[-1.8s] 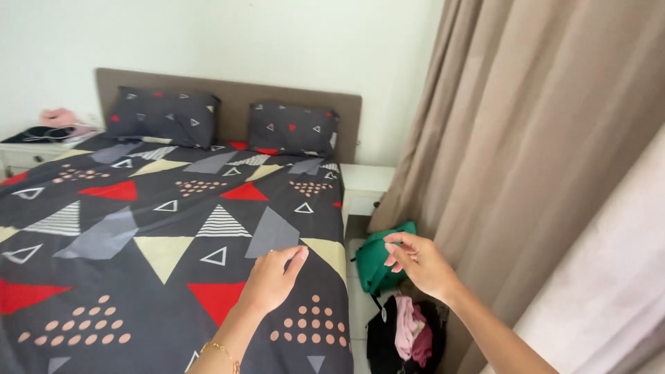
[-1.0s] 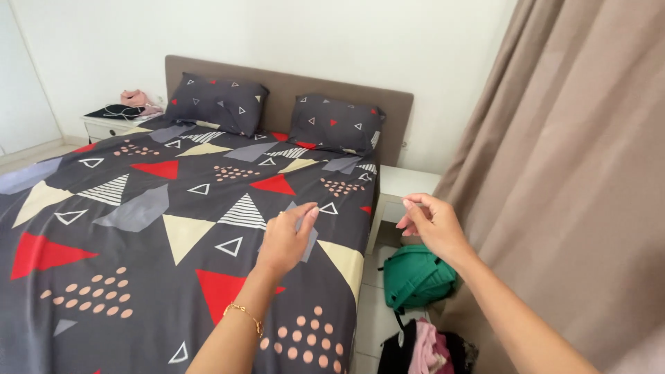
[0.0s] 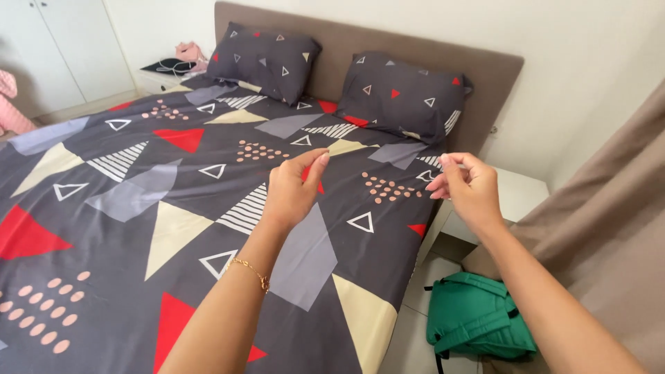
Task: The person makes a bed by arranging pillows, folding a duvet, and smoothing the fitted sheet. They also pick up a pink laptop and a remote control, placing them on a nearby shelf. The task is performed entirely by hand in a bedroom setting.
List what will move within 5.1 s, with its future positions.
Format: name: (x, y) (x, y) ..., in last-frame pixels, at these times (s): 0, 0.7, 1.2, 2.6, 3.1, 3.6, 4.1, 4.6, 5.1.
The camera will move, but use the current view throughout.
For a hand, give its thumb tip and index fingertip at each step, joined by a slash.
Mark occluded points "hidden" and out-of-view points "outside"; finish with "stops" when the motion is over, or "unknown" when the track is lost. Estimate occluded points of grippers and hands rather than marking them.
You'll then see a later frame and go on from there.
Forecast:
dark grey geometric-patterned fitted sheet: (197, 213) (197, 213) (264, 239) (279, 233) (289, 229) (305, 219) (318, 201) (321, 190) (322, 181)
left hand: (327, 159)/(331, 153) (321, 216)/(315, 211) (309, 254)/(308, 250) (376, 240)/(374, 238) (384, 236)/(381, 232) (397, 221)/(395, 214) (395, 200)/(393, 194) (395, 184)/(393, 179) (405, 166)/(402, 161)
right hand: (445, 158)/(437, 159) (377, 204)/(379, 201) (359, 239)/(363, 239) (435, 243)/(437, 249) (423, 253)/(425, 257) (438, 231)/(437, 234) (434, 208)/(437, 218) (446, 192)/(445, 195) (448, 183)/(448, 185)

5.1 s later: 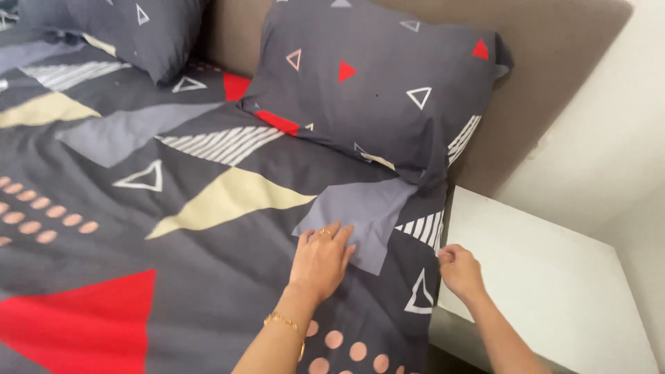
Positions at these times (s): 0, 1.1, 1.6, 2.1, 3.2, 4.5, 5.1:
dark grey geometric-patterned fitted sheet: (208, 239) (236, 210) (248, 196) (259, 190) (249, 198) outside outside
left hand: (353, 247)/(350, 229) (380, 203)/(378, 190) (429, 209)/(449, 179) (412, 198)/(423, 186) (387, 175)/(412, 171) (374, 149)/(395, 125) (309, 0)/outside
right hand: (442, 253)/(441, 252) (434, 212)/(435, 214) (461, 222)/(455, 206) (433, 189)/(430, 187) (446, 176)/(451, 178) (424, 151)/(416, 136) outside

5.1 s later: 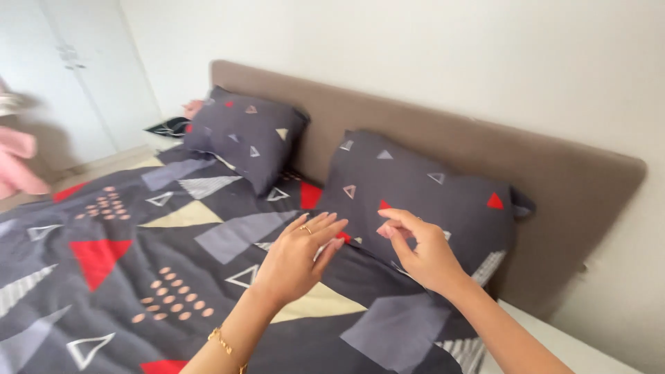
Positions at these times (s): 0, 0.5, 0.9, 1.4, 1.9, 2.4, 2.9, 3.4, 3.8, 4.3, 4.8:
left hand: (339, 244)/(347, 224) (208, 243)/(221, 219) outside unknown
right hand: (390, 230)/(379, 214) (282, 195)/(267, 180) (90, 251)/(54, 239) unknown

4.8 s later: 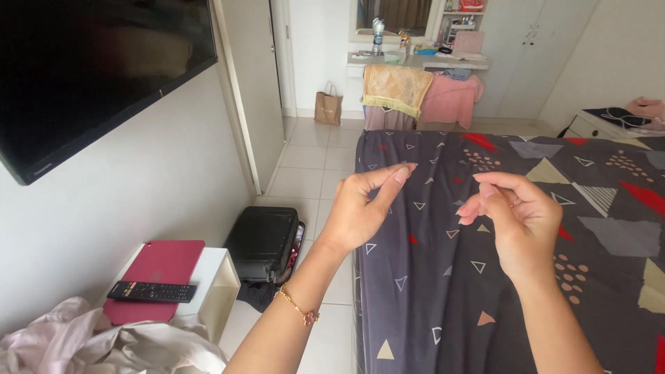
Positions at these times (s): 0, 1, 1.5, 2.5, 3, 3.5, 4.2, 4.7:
dark grey geometric-patterned fitted sheet: (519, 244) (519, 244) (519, 244) (519, 244) (462, 210) (449, 197) (424, 178) (412, 159)
left hand: (403, 172)/(415, 169) (371, 97)/(381, 96) (382, 117)/(388, 117) (382, 167)/(377, 161) (374, 181)/(371, 183) (363, 182)/(361, 187) (353, 166)/(351, 171) (366, 154)/(367, 153)
right hand: (484, 186)/(475, 182) (427, 121)/(422, 113) (420, 134)/(416, 130) (410, 178)/(415, 178) (407, 187)/(405, 188) (395, 178)/(394, 178) (386, 176)/(386, 180) (383, 155)/(385, 156)

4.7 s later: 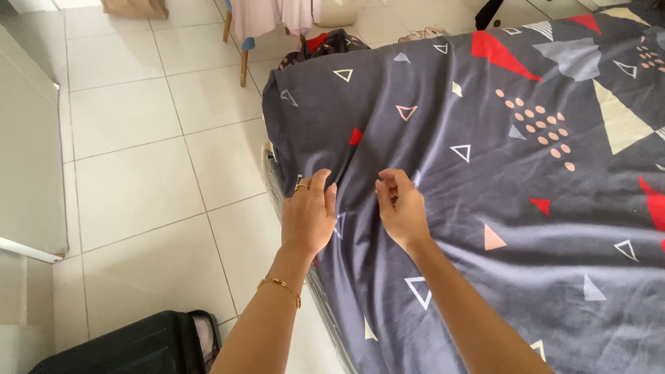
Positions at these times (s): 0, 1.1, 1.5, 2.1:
dark grey geometric-patterned fitted sheet: (488, 203) (432, 130) (415, 121) (395, 123)
left hand: (330, 186)/(325, 174) (299, 127)/(296, 134) (268, 107)/(272, 115) (272, 129)/(271, 135)
right hand: (381, 183)/(381, 178) (350, 126)/(353, 133) (327, 113)/(329, 120) (319, 94)/(314, 84)

